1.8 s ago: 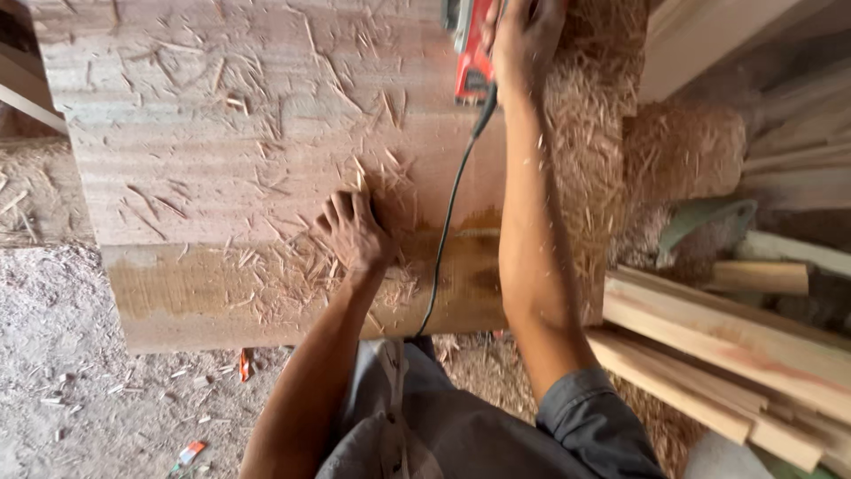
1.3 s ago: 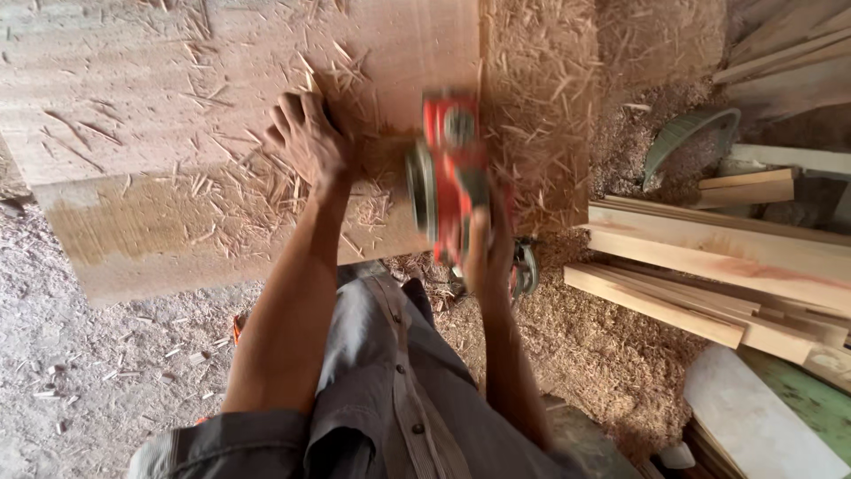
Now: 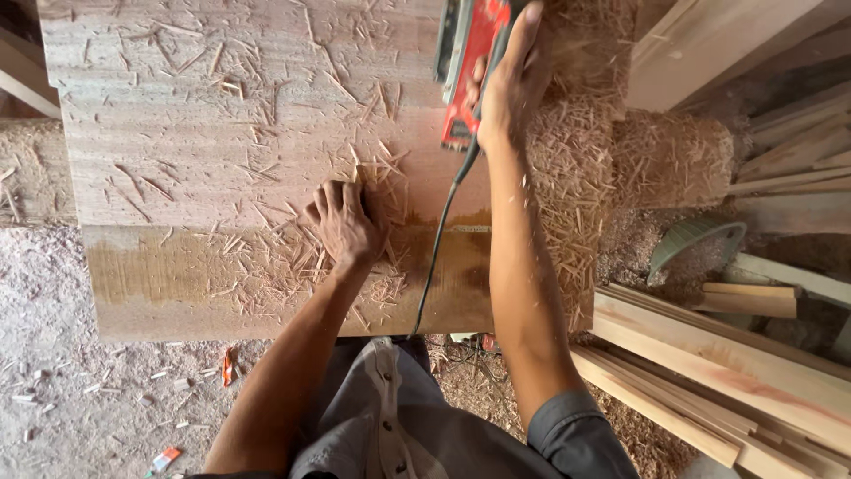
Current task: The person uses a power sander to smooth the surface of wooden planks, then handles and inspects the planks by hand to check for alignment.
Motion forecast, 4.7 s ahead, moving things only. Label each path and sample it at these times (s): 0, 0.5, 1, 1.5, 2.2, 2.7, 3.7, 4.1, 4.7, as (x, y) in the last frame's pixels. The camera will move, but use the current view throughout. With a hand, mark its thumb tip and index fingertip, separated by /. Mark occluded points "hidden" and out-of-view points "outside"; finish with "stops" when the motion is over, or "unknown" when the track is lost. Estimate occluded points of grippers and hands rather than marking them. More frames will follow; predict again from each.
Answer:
red electric hand planer: (476, 60) (477, 9) (471, 136) (482, 372) (495, 169) (503, 8) (507, 345) (501, 242) (501, 60)
thin wooden stick: (358, 177) (362, 172) (358, 172) (337, 158) hidden hidden hidden hidden hidden
left hand: (368, 186)/(357, 186) (372, 181)/(363, 186) (367, 186)/(354, 180) (341, 165)/(335, 170) (371, 204)/(353, 181) (383, 190)/(369, 179) (368, 179)/(354, 179) (369, 180)/(352, 172) (386, 187)/(369, 178)
right hand: (535, 15)/(501, 42) outside (500, 135)/(492, 102) (507, 415)/(506, 386) (533, 172)/(505, 176) outside (530, 391)/(530, 355) (528, 266)/(517, 236) (548, 9)/(530, 6)

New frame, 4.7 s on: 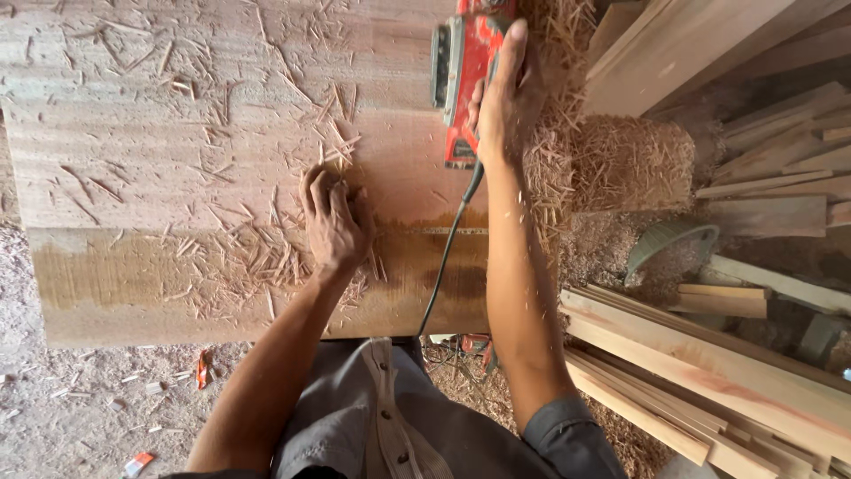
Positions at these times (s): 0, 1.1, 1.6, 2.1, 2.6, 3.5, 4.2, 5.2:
red electric hand planer: (476, 73) (471, 96) (472, 368) (464, 193) (477, 72) (445, 237) (482, 389) (495, 451)
left hand: (360, 191)/(343, 181) (362, 186)/(349, 174) (355, 178)/(342, 180) (352, 190)/(338, 182) (369, 194)/(355, 183) (335, 182)/(323, 182) (421, 283)/(428, 289) (422, 253)/(421, 242)
right hand: (521, 28)/(506, 24) (499, 72)/(482, 84) (488, 419)/(493, 380) (492, 200)/(498, 168) (532, 23)/(508, 32) (462, 272)/(449, 226) (389, 411)/(424, 362) outside/(527, 456)

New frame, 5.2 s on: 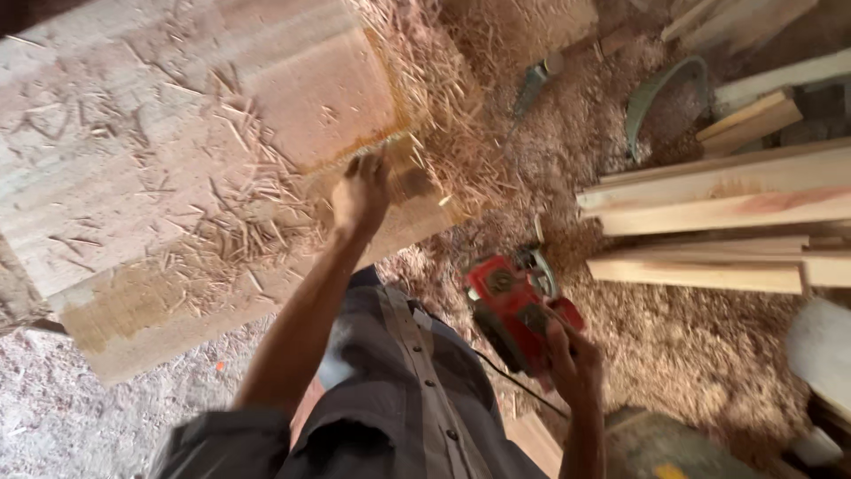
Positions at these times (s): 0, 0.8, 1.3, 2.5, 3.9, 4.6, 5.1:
red electric hand planer: (516, 313) (538, 232) (472, 75) (455, 7) outside outside outside
left hand: (382, 161)/(381, 155) (351, 127)/(341, 129) (361, 120)/(348, 118) (371, 118)/(360, 109) (365, 95)/(357, 82) (295, 75)/(282, 62) (320, 95)/(296, 67)
right hand: (553, 325)/(549, 309) (567, 251)/(556, 233) (500, 72)/(481, 89) outside outside outside outside

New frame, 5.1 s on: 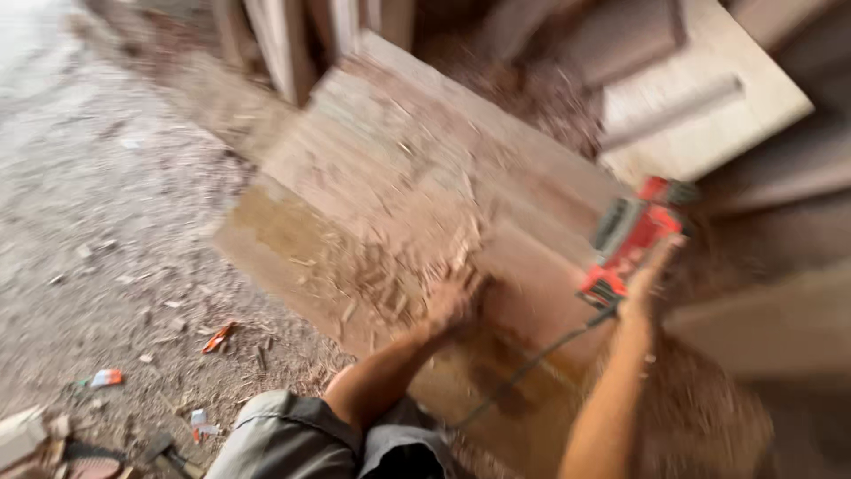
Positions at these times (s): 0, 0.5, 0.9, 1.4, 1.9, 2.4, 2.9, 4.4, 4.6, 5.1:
red electric hand planer: (636, 242) (555, 441) outside (590, 373) (629, 318) (652, 287) outside (629, 285) (622, 306) outside
thin wooden stick: hidden (491, 298) (483, 310) (484, 320) (491, 331) stops
left hand: (472, 300)/(483, 272) (479, 302)/(479, 294) (479, 314)/(471, 307) (482, 334)/(472, 317) (487, 334)/(480, 328) (486, 335)/(480, 333) (492, 335)/(487, 328) (493, 338)/(490, 335) (494, 339)/(488, 328) (506, 328)/(494, 329)
right hand: (680, 239)/(655, 243) outside/(552, 460) outside (625, 384)/(598, 365) (686, 315)/(662, 302) (702, 281)/(673, 286) outside (685, 276)/(676, 262) (652, 302)/(650, 285) outside

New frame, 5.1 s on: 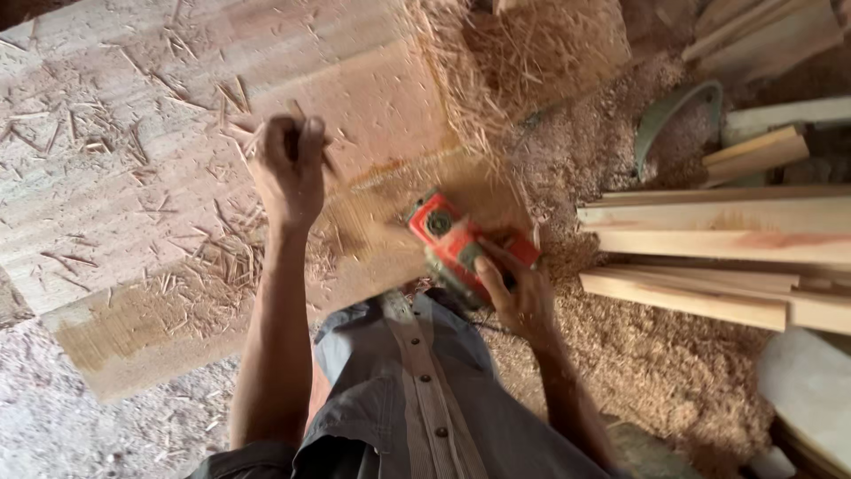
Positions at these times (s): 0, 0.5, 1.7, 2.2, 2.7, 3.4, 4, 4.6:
red electric hand planer: (463, 250) (499, 267) (551, 334) (545, 293) (500, 113) outside (512, 148) outside
thin wooden stick: (312, 140) (424, 190) hidden hidden hidden (390, 147) (378, 140) (388, 142)
left hand: (309, 122)/(308, 135) (425, 183)/(426, 190) (473, 205)/(468, 216) (388, 130)/(382, 132) (386, 154)/(376, 150) (385, 152)/(378, 154) (378, 147)/(373, 151) (387, 146)/(379, 148)
right hand: (483, 262)/(478, 238) (422, 310)/(441, 257) (588, 345)/(576, 325) (572, 316)/(565, 294) (528, 111)/(512, 114) outside (544, 158)/(521, 145) outside

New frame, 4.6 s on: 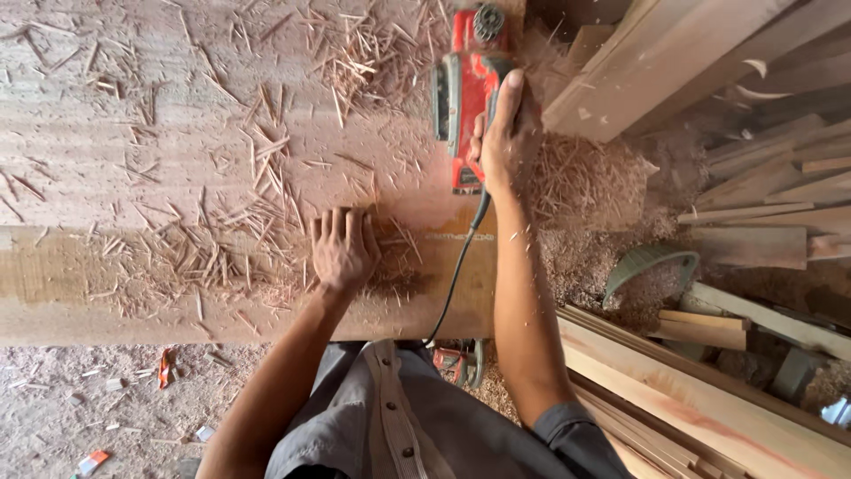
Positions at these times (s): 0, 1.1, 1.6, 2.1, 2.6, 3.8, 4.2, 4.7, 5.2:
red electric hand planer: (476, 96) (463, 200) (469, 442) (474, 355) (466, 178) (475, 285) (481, 392) (465, 178) (482, 68)
thin wooden stick: (370, 210) hidden hidden hidden (310, 288) (311, 297) (306, 283) (299, 287) (305, 284)
left hand: (367, 215)/(360, 212) (343, 202)/(343, 196) outside (417, 344)/(428, 321) (365, 229)/(344, 202) (369, 234)/(345, 210) (365, 222)/(351, 198) (357, 238)/(348, 210) (366, 249)/(362, 224)
right hand: (518, 72)/(495, 73) (485, 216)/(484, 177) outside/(492, 439) (501, 384)/(494, 340) (504, 164)/(486, 145) (496, 319)/(491, 274) (507, 433)/(503, 388) (494, 166)/(482, 148) (530, 20)/(509, 46)

